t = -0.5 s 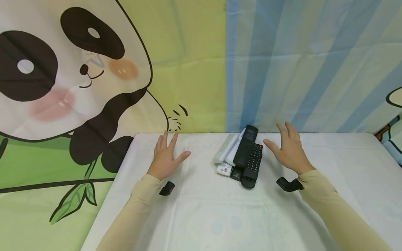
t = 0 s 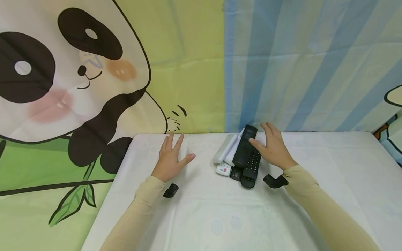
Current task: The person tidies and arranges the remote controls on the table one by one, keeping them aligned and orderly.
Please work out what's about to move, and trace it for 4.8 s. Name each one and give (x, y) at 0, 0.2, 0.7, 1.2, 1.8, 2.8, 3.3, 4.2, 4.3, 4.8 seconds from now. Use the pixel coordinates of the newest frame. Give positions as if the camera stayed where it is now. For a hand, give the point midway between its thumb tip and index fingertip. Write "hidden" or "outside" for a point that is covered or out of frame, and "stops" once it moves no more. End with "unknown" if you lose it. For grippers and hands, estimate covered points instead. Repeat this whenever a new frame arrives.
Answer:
white remote with pink button panel: (225, 149) (225, 149) (225, 149) (225, 149) (225, 149) (226, 148) (225, 146) (221, 145) (220, 145) (211, 146)
right hand: (255, 131) (251, 132) (243, 134) (236, 135) (232, 137) (230, 138) (229, 135) (225, 131) (224, 132) (219, 135)

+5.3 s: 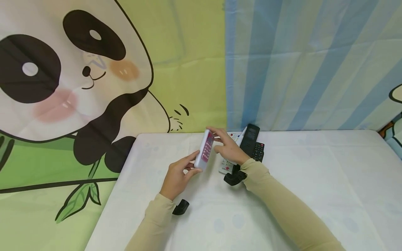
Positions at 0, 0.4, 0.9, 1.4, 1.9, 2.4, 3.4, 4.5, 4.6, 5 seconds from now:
white remote with pink button panel: (205, 149) (197, 155) (187, 160) (180, 165) (171, 168) (165, 170) (162, 172) stops
left hand: (199, 162) (189, 167) (178, 174) (170, 179) (160, 183) (155, 184) (150, 186) (149, 187) (149, 186) (146, 183)
right hand: (210, 138) (204, 141) (193, 146) (184, 151) (176, 155) (171, 156) (166, 159) stops

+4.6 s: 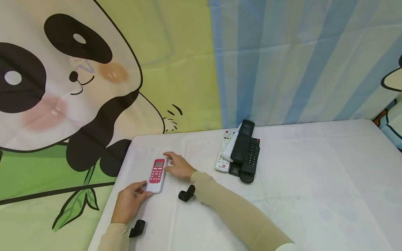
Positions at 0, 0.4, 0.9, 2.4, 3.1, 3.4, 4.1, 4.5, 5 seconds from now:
left hand: (146, 189) (143, 185) (143, 181) (190, 155) (212, 149) (219, 148) (233, 151) (235, 153) (235, 154)
right hand: (161, 161) (162, 159) (166, 152) (217, 132) (233, 125) (239, 124) (247, 123) stops

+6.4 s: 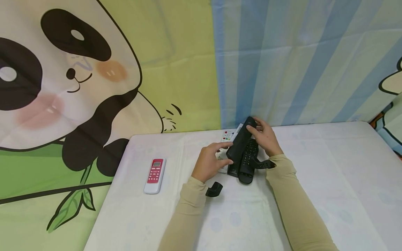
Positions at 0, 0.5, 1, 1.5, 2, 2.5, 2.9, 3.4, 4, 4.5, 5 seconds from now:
long black remote with white buttons: (241, 139) (243, 139) (246, 138) (246, 137) (238, 138) (231, 140) (223, 142) (212, 146) (199, 152) (188, 159) (180, 163)
left hand: (231, 153) (233, 154) (233, 152) (232, 152) (224, 153) (217, 155) (210, 158) (200, 163) (189, 171) (178, 178) (172, 183)
right hand: (250, 120) (255, 118) (258, 116) (259, 114) (254, 115) (247, 116) (237, 119) (224, 122) (208, 129) (196, 135) (187, 140)

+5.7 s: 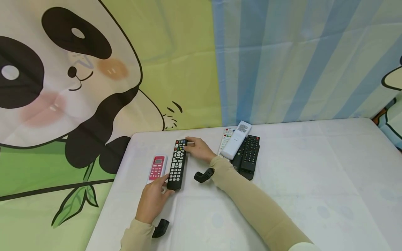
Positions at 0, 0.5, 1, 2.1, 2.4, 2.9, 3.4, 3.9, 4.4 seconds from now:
left hand: (169, 184) (167, 185) (167, 186) (166, 186) (168, 182) (172, 178) (181, 169) (197, 159) (207, 154)
right hand: (183, 142) (182, 145) (182, 146) (182, 146) (184, 145) (189, 142) (202, 131) (214, 126) (226, 122)

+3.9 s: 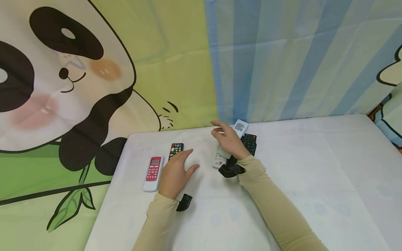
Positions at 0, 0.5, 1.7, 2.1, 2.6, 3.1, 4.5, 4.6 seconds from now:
white remote with QR code label: (235, 136) (235, 136) (232, 138) (231, 139) (231, 139) (230, 139) (219, 139) (218, 139)
left hand: (193, 159) (204, 154) (219, 150) (220, 151) (222, 153) (222, 153) (211, 154) (210, 154)
right hand: (210, 126) (222, 122) (238, 121) (239, 123) (242, 124) (241, 125) (231, 121) (231, 121)

